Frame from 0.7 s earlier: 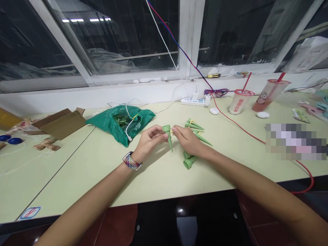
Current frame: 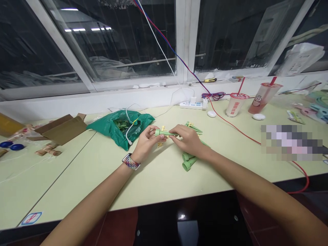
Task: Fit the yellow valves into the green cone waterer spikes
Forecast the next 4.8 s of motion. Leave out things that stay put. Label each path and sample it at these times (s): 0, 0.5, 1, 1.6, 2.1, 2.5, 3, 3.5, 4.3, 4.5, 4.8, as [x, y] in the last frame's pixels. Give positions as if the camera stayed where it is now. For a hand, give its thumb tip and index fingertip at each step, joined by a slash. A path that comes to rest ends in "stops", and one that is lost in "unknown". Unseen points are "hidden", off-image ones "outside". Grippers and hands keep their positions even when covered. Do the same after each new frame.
green cone waterer spike: [164, 133] [195, 123] stops
green cone waterer spike: [189, 164] [189, 164] [189, 164] [188, 169] [179, 152] [152, 127] [136, 130] [138, 131] [164, 139] stops
yellow valve body: hidden hidden hidden hidden hidden hidden hidden [149, 146] [168, 134] stops
left hand: [165, 135]/[159, 130] [163, 135]/[162, 133] [163, 136]/[162, 135] [162, 136]/[161, 134] [161, 133]/[164, 132] [151, 125]/[151, 123] [134, 124]/[136, 121] [137, 124]/[140, 121] [165, 136]/[165, 131] [165, 136]/[165, 131] [165, 138]/[166, 128]
right hand: [171, 135]/[170, 136] [200, 124]/[200, 124] [200, 125]/[199, 124] [198, 166]/[192, 169] [182, 154]/[181, 152] [155, 128]/[155, 129] [151, 147]/[149, 150] [154, 148]/[151, 151] [172, 134]/[169, 135] [174, 134]/[169, 135] [174, 136]/[167, 137]

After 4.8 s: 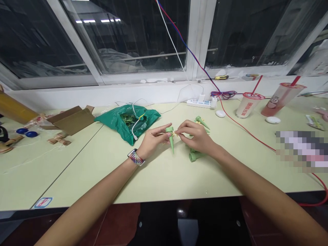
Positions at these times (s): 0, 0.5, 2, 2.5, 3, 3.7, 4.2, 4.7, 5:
green cone waterer spike: [171, 137] [171, 139] [167, 141] [161, 155] [161, 153] [169, 138] [150, 124] [149, 127] [150, 127]
yellow valve body: [175, 133] [174, 134] [172, 137] [164, 149] [164, 149] [173, 135] [153, 120] [153, 122] [154, 123]
left hand: [171, 135]/[172, 125] [172, 137]/[173, 128] [164, 128]/[170, 129] [162, 127]/[173, 135] [164, 129]/[174, 135] [165, 125]/[175, 128] [148, 114]/[153, 114] [149, 117]/[154, 116] [151, 117]/[155, 117]
right hand: [181, 134]/[173, 134] [180, 134]/[174, 137] [171, 139]/[172, 139] [166, 152]/[166, 154] [164, 152]/[166, 153] [170, 137]/[176, 136] [175, 143]/[169, 143] [172, 148]/[167, 147] [172, 146]/[170, 149]

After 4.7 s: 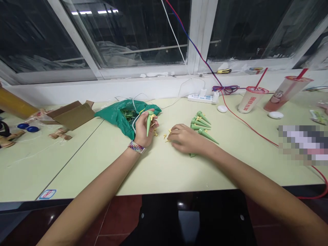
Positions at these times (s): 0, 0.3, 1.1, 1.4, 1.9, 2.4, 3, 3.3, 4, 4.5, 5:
green cone waterer spike: [149, 122] [151, 122] [166, 128] [170, 129] stops
yellow valve body: [153, 117] [155, 117] [170, 123] [174, 126] [175, 129] stops
small yellow valve pin: [168, 138] [170, 142] [178, 124] [177, 125] [177, 128] [176, 128] [176, 129] [177, 131] [177, 131] hidden hidden
left hand: [149, 111]/[154, 111] [151, 112]/[155, 112] [168, 121]/[167, 117] [173, 126]/[170, 120] [177, 131]/[172, 124] [177, 130]/[170, 123] [178, 132]/[171, 125] [179, 132]/[172, 125] [179, 135]/[172, 126] [179, 133]/[170, 124] [177, 133]/[168, 125]
right hand: [173, 143]/[168, 142] [173, 141]/[171, 144] [179, 125]/[176, 124] [176, 126]/[174, 126] [177, 124]/[182, 136] [178, 125]/[179, 133] [177, 129]/[178, 134] [178, 130]/[177, 129] [178, 130]/[182, 137] [177, 129]/[180, 135] [177, 127]/[181, 135]

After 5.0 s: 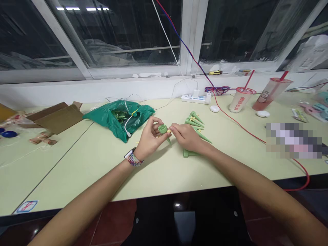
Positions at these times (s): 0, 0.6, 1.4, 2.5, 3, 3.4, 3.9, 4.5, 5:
green cone waterer spike: [163, 131] [164, 131] [167, 138] [163, 131] [167, 135] [168, 136] [163, 131] stops
yellow valve body: [169, 131] hidden hidden [169, 131] [170, 131] [169, 131] [168, 131] [168, 132] [184, 116]
left hand: [171, 134]/[162, 127] [172, 136]/[159, 128] [172, 133]/[173, 139] [171, 137]/[168, 137] [174, 137]/[170, 139] [165, 141]/[166, 139] [172, 133]/[169, 135] [169, 134]/[167, 137] [169, 132]/[168, 130]
right hand: [171, 128]/[176, 136] [171, 128]/[175, 136] [171, 133]/[176, 137] [171, 127]/[174, 137] [168, 133]/[173, 140] [165, 126]/[176, 135] [169, 129]/[171, 141] [168, 128]/[173, 142] [167, 127]/[171, 131]

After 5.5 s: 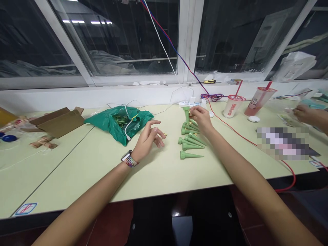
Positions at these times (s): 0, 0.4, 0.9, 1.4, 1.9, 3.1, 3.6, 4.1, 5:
green cone waterer spike: [187, 114] [198, 118] [197, 120] [197, 122] hidden [197, 123] stops
green cone waterer spike: [190, 155] [190, 155] [190, 155] [190, 155] [190, 155] [197, 166] [167, 124] [164, 125] [165, 128]
yellow valve body: [190, 111] [203, 116] [201, 118] [201, 119] hidden [199, 122] stops
yellow valve body: hidden hidden hidden [147, 134] [147, 134] [163, 131] [168, 133] [166, 132] [166, 129]
left hand: [158, 128]/[160, 124] [156, 126]/[158, 128] [148, 123]/[151, 127] [143, 131]/[147, 131] [147, 136]/[148, 136] [163, 130]/[163, 128] [168, 135]/[170, 133] [167, 133]/[167, 131] [166, 134]/[165, 131]
right hand: [191, 111]/[191, 111] [202, 117]/[202, 114] [201, 120]/[200, 118] [201, 120]/[201, 117] [187, 122]/[184, 124] [185, 164]/[184, 161] [163, 119]/[167, 121] [165, 131]/[167, 131] [169, 128]/[172, 129]

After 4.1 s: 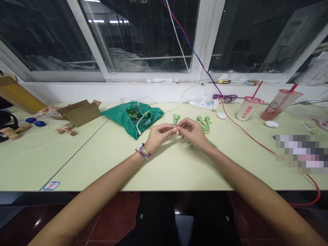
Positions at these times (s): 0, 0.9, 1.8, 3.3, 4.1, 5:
green cone waterer spike: [175, 122] [175, 125] [173, 126] [174, 126] [173, 128] [164, 122]
yellow valve body: [177, 129] [178, 126] [180, 130] [179, 124] [177, 127] [170, 118]
left hand: [178, 130]/[177, 128] [177, 131]/[175, 128] [177, 133]/[170, 130] [180, 133]/[173, 130] [178, 131]/[173, 130] [169, 122]/[166, 122]
right hand: [176, 128]/[178, 128] [180, 125]/[183, 127] [181, 128]/[181, 132] [179, 125]/[179, 127] [177, 127]/[179, 128] [178, 139]/[172, 142]

